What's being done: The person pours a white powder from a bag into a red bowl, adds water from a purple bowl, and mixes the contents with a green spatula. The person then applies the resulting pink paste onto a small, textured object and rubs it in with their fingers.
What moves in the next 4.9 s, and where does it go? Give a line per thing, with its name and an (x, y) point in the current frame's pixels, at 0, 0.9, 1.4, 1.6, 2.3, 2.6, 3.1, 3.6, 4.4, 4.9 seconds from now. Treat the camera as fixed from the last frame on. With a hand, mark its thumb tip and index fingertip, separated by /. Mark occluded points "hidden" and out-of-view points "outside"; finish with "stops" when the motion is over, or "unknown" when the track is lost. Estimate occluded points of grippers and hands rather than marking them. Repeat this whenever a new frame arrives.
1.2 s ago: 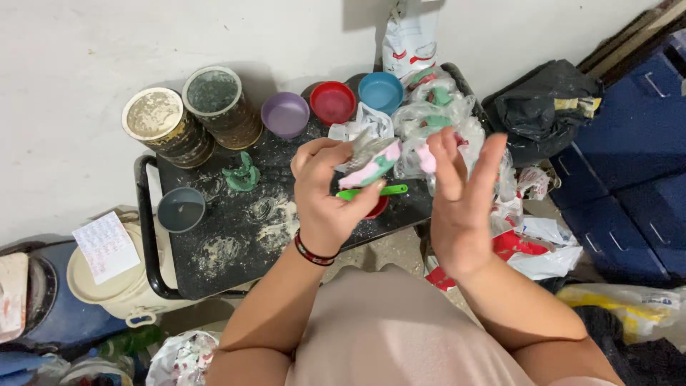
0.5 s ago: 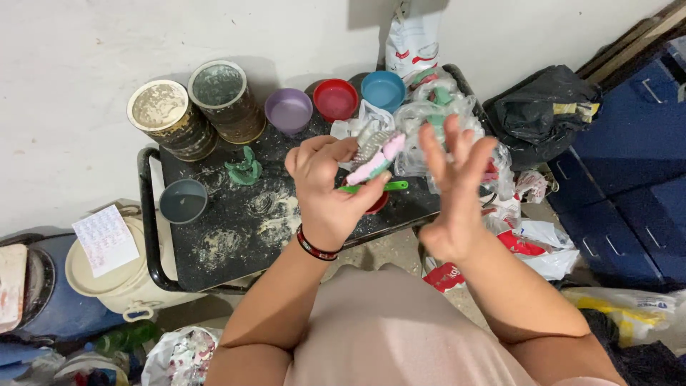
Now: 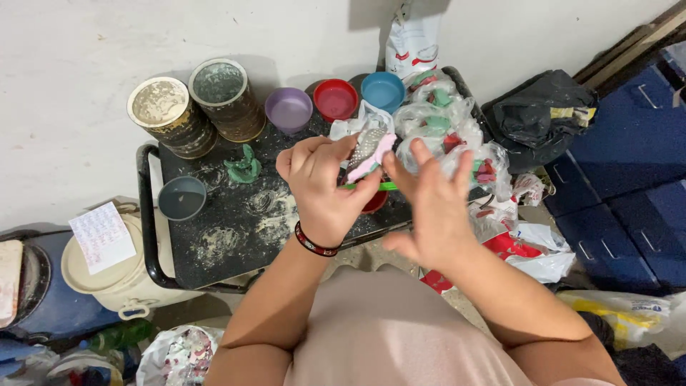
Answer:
metal dental impression tray with green and pink putty: (368, 153) (376, 149) (372, 140) (379, 144) (378, 141) (380, 148) (383, 145) (387, 145) (393, 141) (404, 169)
left hand: (384, 161)/(353, 145) (391, 168)/(360, 134) (383, 150)/(360, 122) (397, 152)/(368, 125) (381, 145)/(376, 123) (394, 156)/(375, 127) (394, 154)/(374, 129) (396, 147)/(392, 118) (390, 145)/(395, 123) (393, 198)/(391, 192)
right hand: (378, 250)/(445, 157) (396, 238)/(456, 138) (417, 228)/(479, 136) (378, 235)/(446, 146) (403, 245)/(435, 162) (395, 243)/(411, 151) (414, 242)/(484, 148) (396, 241)/(455, 169) (435, 240)/(400, 157) (459, 152)/(405, 132)

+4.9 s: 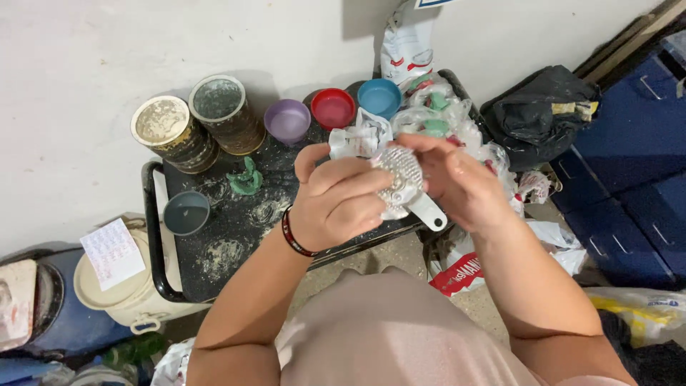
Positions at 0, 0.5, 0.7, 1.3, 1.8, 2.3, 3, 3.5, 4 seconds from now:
metal dental impression tray with green and pink putty: (398, 178) (389, 194) (380, 188) (345, 198) (345, 195) (337, 179) (347, 177) (287, 174) (292, 189)
left hand: (388, 207)/(385, 202) (383, 201)/(369, 163) (379, 207)/(361, 167) (347, 215)/(321, 181) (344, 200)/(323, 184) (339, 180)/(314, 172) (358, 189)/(324, 173) (285, 179)/(257, 177) (283, 196)/(289, 185)
right hand: (452, 158)/(399, 140) (407, 216)/(406, 181) (391, 203)/(397, 162) (396, 249)/(461, 166) (385, 287)/(446, 203) (377, 262)/(390, 189) (345, 276)/(407, 197) (417, 197)/(439, 149) (379, 223)/(365, 198)

